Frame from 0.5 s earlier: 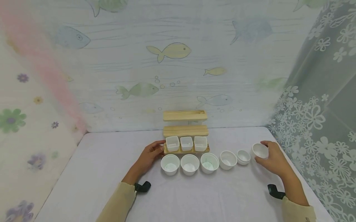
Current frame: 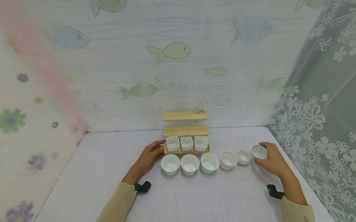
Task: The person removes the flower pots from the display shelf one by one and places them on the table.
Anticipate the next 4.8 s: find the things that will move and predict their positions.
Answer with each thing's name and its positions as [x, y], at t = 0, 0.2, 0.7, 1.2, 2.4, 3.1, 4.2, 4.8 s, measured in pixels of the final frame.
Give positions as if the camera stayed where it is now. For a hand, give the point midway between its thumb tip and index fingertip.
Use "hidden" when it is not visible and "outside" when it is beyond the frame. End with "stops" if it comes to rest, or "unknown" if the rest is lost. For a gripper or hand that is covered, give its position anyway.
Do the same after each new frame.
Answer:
right hand: [256, 152] [255, 152] [254, 151] [251, 145] [231, 138] [224, 141] [207, 142] [201, 141]

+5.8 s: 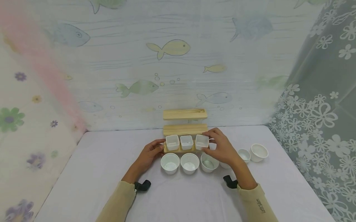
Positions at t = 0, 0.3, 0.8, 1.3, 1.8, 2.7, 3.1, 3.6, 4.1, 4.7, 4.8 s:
square white ceramic pot: [202, 142] [200, 141] [198, 145] [194, 151] [186, 155] [178, 168] [175, 179] [175, 189] [177, 196] [178, 204] [178, 204]
left hand: [164, 144] [164, 142] [164, 143] [164, 145] [164, 144] [164, 145] [165, 148] [165, 150] [166, 153] stops
right hand: [201, 142] [199, 142] [196, 145] [192, 151] [184, 156] [175, 168] [174, 179] [174, 189] [175, 196] [176, 204] [177, 204]

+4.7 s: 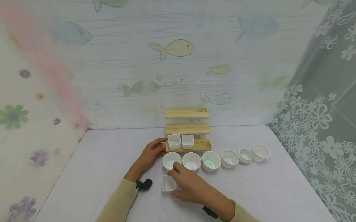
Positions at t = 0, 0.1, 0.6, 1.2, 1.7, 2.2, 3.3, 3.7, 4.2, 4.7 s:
square white ceramic pot: [169, 184] [169, 184] [169, 183] [165, 176] stops
square white ceramic pot: [188, 142] [188, 142] [188, 142] [188, 142] [188, 142] [188, 142] [185, 137] stops
left hand: [165, 142] [165, 142] [165, 142] [165, 141] [164, 141] [164, 141] [164, 137] stops
right hand: [168, 185] [168, 185] [169, 185] [167, 179] [171, 166] [181, 150] [181, 136] stops

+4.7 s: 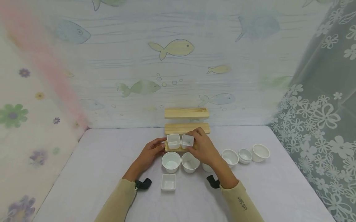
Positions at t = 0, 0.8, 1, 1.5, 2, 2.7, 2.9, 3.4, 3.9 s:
square white ceramic pot: [187, 141] [191, 145] [192, 146] [196, 154] [197, 161] [199, 171] [200, 175] [202, 182] [205, 192]
left hand: [165, 142] [165, 145] [166, 145] [167, 149] [167, 150] [168, 153] stops
right hand: [185, 142] [188, 145] [189, 146] [193, 154] [194, 162] [195, 171] [196, 174] [199, 183] [201, 193]

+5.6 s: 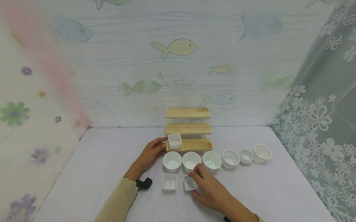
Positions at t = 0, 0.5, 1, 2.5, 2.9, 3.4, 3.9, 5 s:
right hand: [189, 184] [184, 182] [183, 173] [184, 149] [183, 147] [180, 143] [179, 143] [177, 140]

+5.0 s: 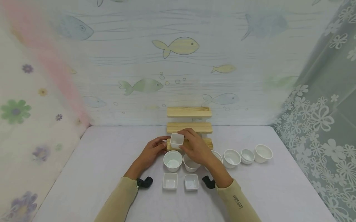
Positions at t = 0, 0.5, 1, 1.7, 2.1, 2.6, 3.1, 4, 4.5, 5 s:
square white ceramic pot: [177, 141] [178, 140] [180, 141] [183, 146] [186, 148] [191, 152] [195, 154] [201, 166] [204, 169] [207, 172]
right hand: [177, 140] [178, 140] [179, 140] [182, 146] [185, 149] [190, 152] [194, 154] [199, 165] [203, 169] [205, 172]

